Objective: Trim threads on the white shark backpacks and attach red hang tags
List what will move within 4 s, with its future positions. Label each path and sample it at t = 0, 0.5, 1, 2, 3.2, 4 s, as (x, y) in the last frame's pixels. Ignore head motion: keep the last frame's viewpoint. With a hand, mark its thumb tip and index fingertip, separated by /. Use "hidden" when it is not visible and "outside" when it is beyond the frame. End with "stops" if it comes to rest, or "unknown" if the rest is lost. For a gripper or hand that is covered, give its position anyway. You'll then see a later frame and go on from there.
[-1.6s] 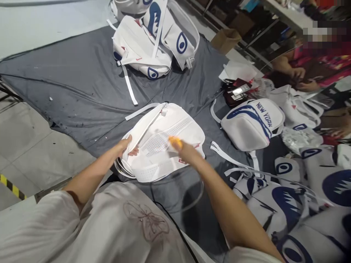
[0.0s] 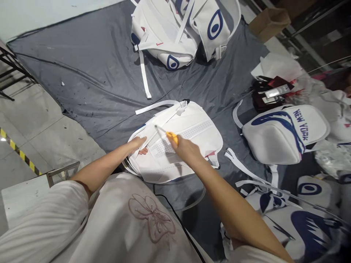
orange air blow gun: (172, 138) (173, 153) (179, 178) (176, 186) (223, 185) (216, 195)
left hand: (146, 137)/(147, 146) (146, 138)/(147, 144) (149, 142)/(149, 142) (144, 143)/(149, 141) (166, 182)/(177, 167) (173, 176)/(175, 161)
right hand: (170, 138)/(174, 140) (174, 152)/(175, 155) (176, 179)/(172, 175) (176, 187)/(171, 177) (222, 183)/(216, 183) (219, 199)/(218, 196)

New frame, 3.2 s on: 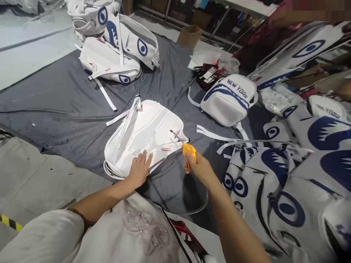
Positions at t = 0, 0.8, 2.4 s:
white shark backpack: (144, 139) (146, 138) (150, 134)
orange air blow gun: (189, 152) (188, 162) (154, 182)
left hand: (150, 172)/(153, 155) (154, 164)/(152, 151) (128, 132)/(138, 141)
right hand: (186, 150)/(185, 153) (188, 164)/(191, 164) (150, 190)/(154, 193)

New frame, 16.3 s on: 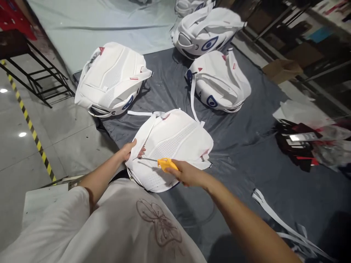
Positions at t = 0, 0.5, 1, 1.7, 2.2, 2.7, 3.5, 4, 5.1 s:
white shark backpack: (169, 150) (169, 149) (166, 149) (169, 153) (172, 156) (173, 154) (182, 155) (184, 153) (190, 158)
orange air blow gun: (167, 165) (163, 175) (220, 159) (236, 203) (231, 200) (178, 213) (190, 209) (189, 208) (173, 215)
left hand: (136, 139)/(144, 146) (142, 140)/(148, 148) (159, 166)/(161, 153) (165, 167)/(165, 171) (177, 191)/(178, 178) (141, 151)/(143, 152) (155, 156)/(164, 164) (154, 153)/(163, 159) (162, 164)/(165, 164)
right hand: (172, 156)/(173, 157) (169, 166)/(170, 166) (204, 163)/(210, 167) (224, 211)/(224, 207) (223, 206)/(227, 204) (178, 221)/(180, 221) (187, 215)/(190, 217) (187, 210)/(189, 210) (171, 223)/(173, 222)

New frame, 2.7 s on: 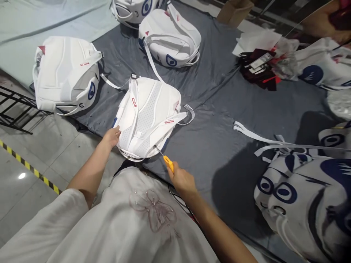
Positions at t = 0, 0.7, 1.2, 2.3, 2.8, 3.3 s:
white shark backpack: (148, 118) (156, 115) (157, 113) (161, 114) (159, 114) (183, 112)
orange air blow gun: (168, 163) (178, 157) (178, 157) (168, 170) (172, 171) hidden
left hand: (119, 127)/(121, 127) (133, 126)/(145, 131) (131, 124)/(143, 127) (138, 127)/(144, 130) (161, 144)/(173, 132) (159, 130)/(142, 115)
right hand: (168, 168)/(172, 168) (177, 162)/(181, 164) (176, 159)/(180, 159) (168, 176)/(171, 175) (172, 174)/(172, 172) unknown

